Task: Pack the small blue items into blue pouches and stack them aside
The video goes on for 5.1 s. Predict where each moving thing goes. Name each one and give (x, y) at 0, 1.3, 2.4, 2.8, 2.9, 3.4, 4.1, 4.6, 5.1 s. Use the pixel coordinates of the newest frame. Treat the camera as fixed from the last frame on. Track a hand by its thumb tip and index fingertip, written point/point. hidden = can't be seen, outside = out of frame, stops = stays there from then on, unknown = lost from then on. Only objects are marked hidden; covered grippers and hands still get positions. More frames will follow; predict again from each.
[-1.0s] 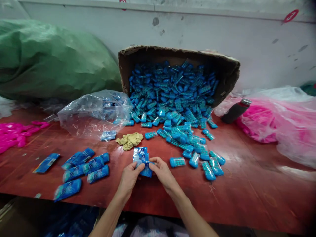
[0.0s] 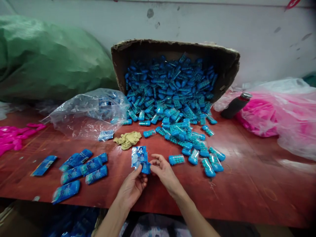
small blue capped container: (176, 159) (176, 159) (165, 163) (162, 166) (162, 166) (162, 165) (160, 172) (155, 175) (154, 175)
left hand: (143, 166)/(143, 170) (149, 171)/(150, 172) (145, 171)/(146, 174) (144, 169)/(146, 174) (143, 168)/(146, 173) (144, 169)/(145, 174) (142, 167)/(144, 169) (145, 167)/(146, 168) (149, 169)/(150, 171)
right hand: (150, 166)/(151, 157) (153, 170)/(151, 159) (173, 161)/(170, 153) (170, 166)/(168, 156) (170, 167)/(168, 157) (169, 170)/(169, 160) (166, 178)/(165, 167) (158, 185)/(158, 173) (156, 183)/(157, 172)

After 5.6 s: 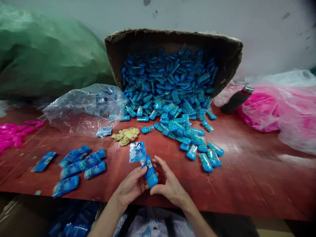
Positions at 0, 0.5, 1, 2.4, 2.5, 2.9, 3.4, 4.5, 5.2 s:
blue printed pouch: (149, 170) (150, 171) (150, 170) (147, 172) (148, 172) (147, 171) (79, 158) stops
blue printed pouch: hidden hidden hidden hidden hidden hidden (136, 152) (133, 155) (132, 160)
left hand: (148, 167)/(152, 165) (149, 170)/(153, 169) (150, 170)/(154, 169) (150, 171)/(155, 172) (150, 171)/(155, 171) (152, 174)/(156, 173) (73, 163)/(79, 164) (136, 160)/(132, 154) (129, 161)/(128, 167)
right hand: (149, 193)/(155, 158) (150, 192)/(153, 160) (149, 192)/(152, 157) (151, 186)/(152, 162) (152, 184)/(153, 161) (150, 183)/(150, 164) (137, 157)/(137, 146) (142, 158)/(139, 155) (140, 148)/(138, 153)

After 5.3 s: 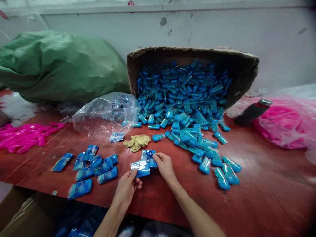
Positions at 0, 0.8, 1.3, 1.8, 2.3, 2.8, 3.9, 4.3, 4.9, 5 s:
blue printed pouch: (141, 169) (137, 172) (150, 175) (144, 177) (152, 176) (157, 173) (157, 176) stops
left hand: (139, 169)/(136, 175) (136, 171)/(135, 173) (150, 169)/(150, 172) (144, 173)/(144, 175) (153, 170)/(153, 172) (157, 168)/(156, 173) (152, 171)/(153, 174) (153, 174)/(154, 173) (156, 174)/(156, 174) (156, 174)/(156, 177)
right hand: (153, 156)/(150, 159) (153, 162)/(150, 161) (153, 166)/(151, 165) (155, 162)/(156, 156) (155, 171)/(154, 175) (160, 168)/(162, 178) (165, 170)/(162, 168) (167, 171)/(163, 169) (161, 173)/(162, 179) (160, 172)/(162, 180)

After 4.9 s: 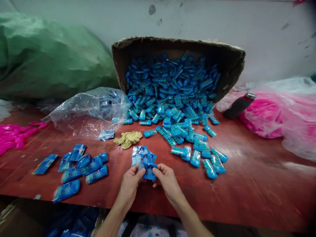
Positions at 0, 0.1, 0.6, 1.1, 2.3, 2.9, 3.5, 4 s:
small blue capped container: (178, 151) (178, 151) (178, 151) (174, 153) (162, 175) (157, 174) (154, 183) (155, 178)
left hand: (146, 169)/(146, 169) (146, 170)/(147, 172) (146, 169)/(148, 173) (143, 169)/(143, 174) (141, 166)/(144, 172) (148, 166)/(149, 167) (149, 173)/(154, 170) (151, 172)/(156, 168)
right hand: (151, 168)/(152, 174) (151, 168)/(152, 175) (150, 168)/(151, 172) (175, 157)/(173, 153) (162, 181)/(157, 169) (156, 178)/(155, 168) (155, 195)/(155, 164) (155, 187)/(155, 162)

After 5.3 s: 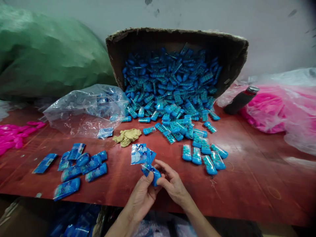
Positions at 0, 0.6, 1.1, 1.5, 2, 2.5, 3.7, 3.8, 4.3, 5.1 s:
blue printed pouch: (150, 172) (148, 172) (137, 171) (72, 175) stops
small blue capped container: (154, 176) (152, 174) (140, 173) hidden hidden hidden hidden hidden hidden hidden
blue printed pouch: hidden hidden (143, 154) (143, 154) (138, 154) (138, 153) (141, 162) (142, 161) (144, 166) (146, 163)
left hand: (153, 171)/(157, 168) (152, 170)/(156, 169) (137, 168)/(142, 167) (122, 168)/(127, 164) (123, 164)/(125, 160) (110, 161)/(110, 154) (146, 159)/(145, 162) (147, 159)/(146, 162) (149, 162)/(147, 162) (149, 160)/(149, 165)
right hand: (156, 179)/(155, 161) (155, 179)/(152, 164) (150, 179)/(147, 164) (151, 158)/(153, 154) (145, 153)/(145, 154) (143, 154)/(145, 154) (148, 158)/(148, 164) (149, 158)/(148, 164) (149, 161)/(150, 163) (151, 159)/(151, 167)

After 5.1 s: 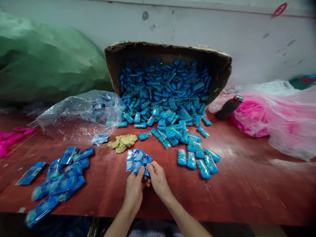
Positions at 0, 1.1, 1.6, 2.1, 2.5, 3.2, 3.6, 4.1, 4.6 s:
blue printed pouch: (142, 169) (140, 170) (140, 172) (139, 171) (139, 172) (145, 172) (147, 174) stops
small blue capped container: (182, 157) (158, 173) (155, 177) (154, 178) (155, 180) (151, 179) (151, 177) (151, 184) (152, 180)
left hand: (146, 166)/(145, 172) (141, 169)/(143, 175) (141, 169)/(142, 175) (139, 168)/(140, 172) (139, 169)/(139, 172) (144, 171)/(147, 173) (150, 173)/(151, 174) (149, 180)/(153, 177) (150, 174)/(155, 175)
right hand: (147, 164)/(148, 173) (160, 172)/(157, 165) (157, 177)/(152, 169) (156, 178)/(152, 171) (155, 176)/(151, 171) (153, 183)/(151, 171) (153, 183)/(152, 175) (149, 195)/(148, 169) (152, 184)/(150, 170)

